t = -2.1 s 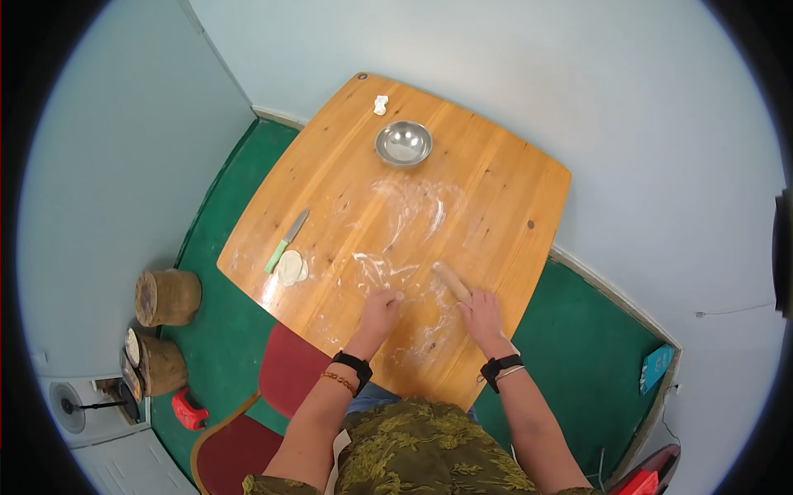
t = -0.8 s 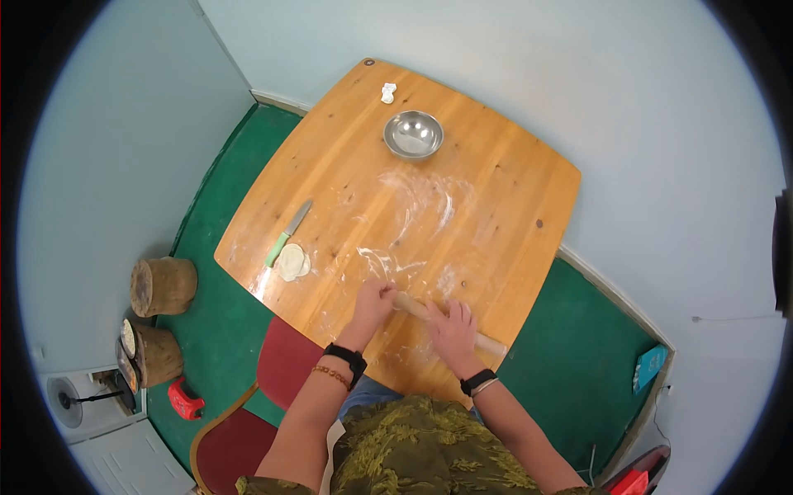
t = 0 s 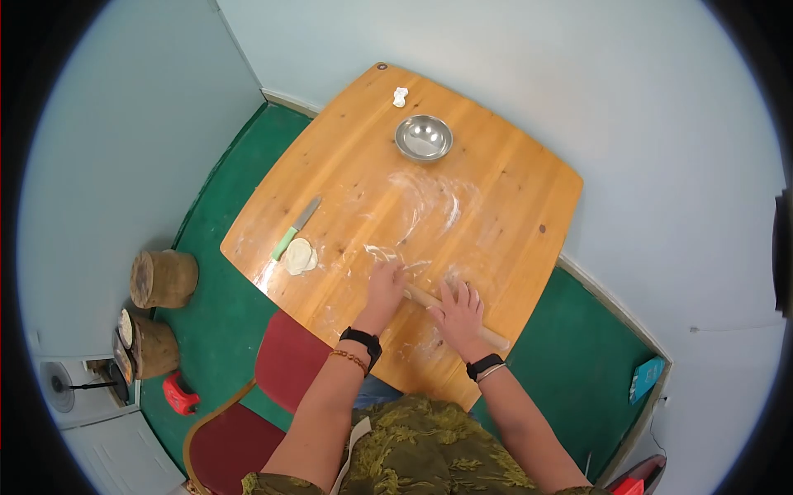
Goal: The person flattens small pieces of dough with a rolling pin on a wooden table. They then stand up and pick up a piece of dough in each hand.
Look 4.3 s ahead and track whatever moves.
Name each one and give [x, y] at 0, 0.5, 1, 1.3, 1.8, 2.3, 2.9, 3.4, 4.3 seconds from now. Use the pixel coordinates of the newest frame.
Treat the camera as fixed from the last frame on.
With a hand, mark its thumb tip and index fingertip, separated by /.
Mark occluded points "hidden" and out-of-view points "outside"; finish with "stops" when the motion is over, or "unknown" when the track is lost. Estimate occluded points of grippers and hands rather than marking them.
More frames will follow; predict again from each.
wooden rolling pin: [454, 316] [453, 317] [463, 315] [475, 316] [469, 315] [446, 315] [446, 313] [448, 304] [444, 319]
left hand: [402, 274]/[399, 271] [398, 284]/[402, 277] [411, 295]/[413, 294] [403, 289]/[405, 287] [394, 307]/[400, 289] [384, 310]/[388, 287] [393, 306]/[391, 280] [399, 289]/[397, 263] [387, 314]/[388, 288]
right hand: [433, 310]/[444, 284] [427, 317]/[432, 302] [441, 316]/[448, 298] [455, 315]/[464, 298] [450, 315]/[458, 297] [426, 319]/[426, 298] [425, 309]/[437, 281] [429, 291]/[443, 265] [419, 318]/[435, 289]

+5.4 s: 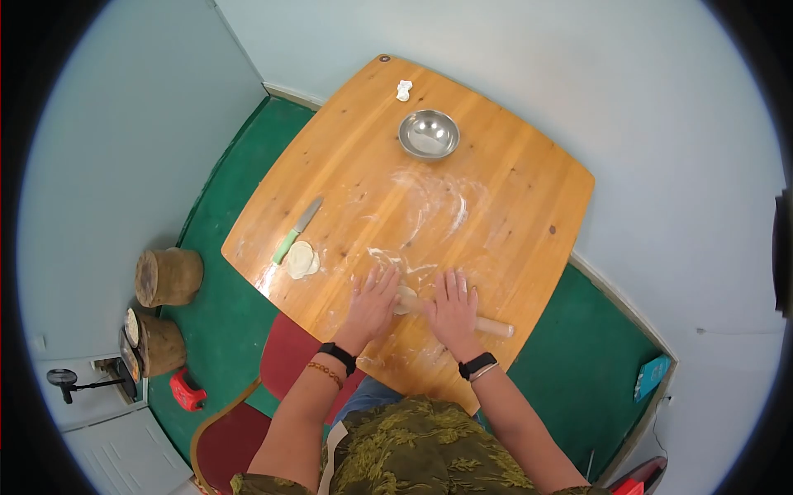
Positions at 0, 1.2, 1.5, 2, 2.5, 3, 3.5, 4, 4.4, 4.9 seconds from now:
wooden rolling pin: [452, 314] [473, 300] [476, 309] [476, 312] [475, 313] [475, 313] [475, 313] [476, 314] [447, 329] [444, 328]
left hand: [396, 299]/[395, 274] [403, 293]/[403, 284] [404, 292]/[403, 286] [401, 303]/[404, 294] [400, 300]/[402, 298] [392, 301]/[391, 296] [395, 299]/[398, 292] [416, 345]/[413, 316] [408, 349]/[403, 323] [403, 345]/[402, 322]
right hand: [427, 302]/[442, 275] [451, 296]/[461, 280] [455, 304]/[467, 289] [456, 309]/[467, 294] [456, 309]/[467, 292] [456, 309]/[467, 292] [456, 309]/[467, 292] [455, 310]/[465, 292] [428, 330]/[429, 310] [425, 322]/[430, 295]

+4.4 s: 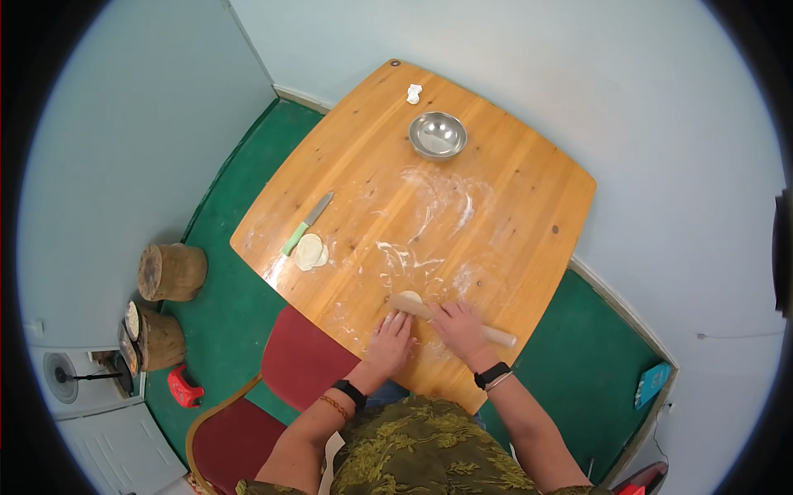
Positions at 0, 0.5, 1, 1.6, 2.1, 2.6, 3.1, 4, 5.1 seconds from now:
wooden rolling pin: [454, 321] [450, 320] [455, 302] [459, 298] [473, 295] [471, 294] [465, 279] [469, 287] [469, 287]
small flattened dough piece: [408, 302] [402, 304] [401, 297] [414, 287] [407, 269] [409, 261] [406, 262] [401, 323] [304, 483]
left hand: [413, 342]/[410, 316] [409, 337]/[408, 315] [403, 319]/[401, 303] [414, 286]/[406, 277] [404, 267]/[404, 269] [407, 270]/[410, 255] [409, 266]/[406, 253] [397, 330]/[393, 324] [294, 485]/[295, 473]
right hand: [434, 322]/[436, 302] [431, 314]/[437, 288] [441, 303]/[450, 280] [449, 295]/[456, 280] [461, 293]/[471, 280] [460, 291]/[472, 277] [458, 283]/[469, 264] [409, 317]/[404, 318] [296, 481]/[292, 476]

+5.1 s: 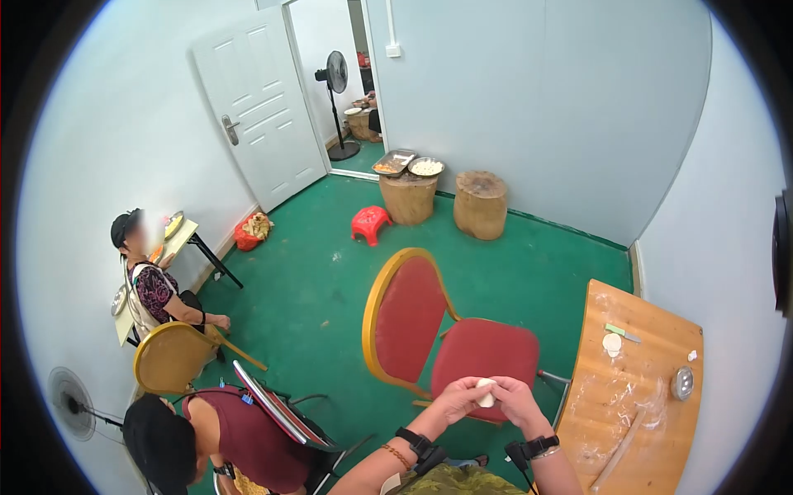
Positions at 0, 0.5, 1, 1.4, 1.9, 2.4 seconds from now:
small flattened dough piece: [486, 392] [346, 365] [343, 346] [330, 368] [327, 372] [319, 359]
left hand: [486, 384]/[491, 382] [342, 360]/[347, 355] [347, 356]/[340, 345] [321, 359]/[323, 358] [319, 365]/[320, 364] [313, 351]/[313, 350]
right hand: [493, 385]/[486, 380] [502, 361]/[499, 359] [609, 344]/[616, 350] [603, 345]/[615, 349] [602, 349]/[614, 352] [605, 351]/[613, 353]

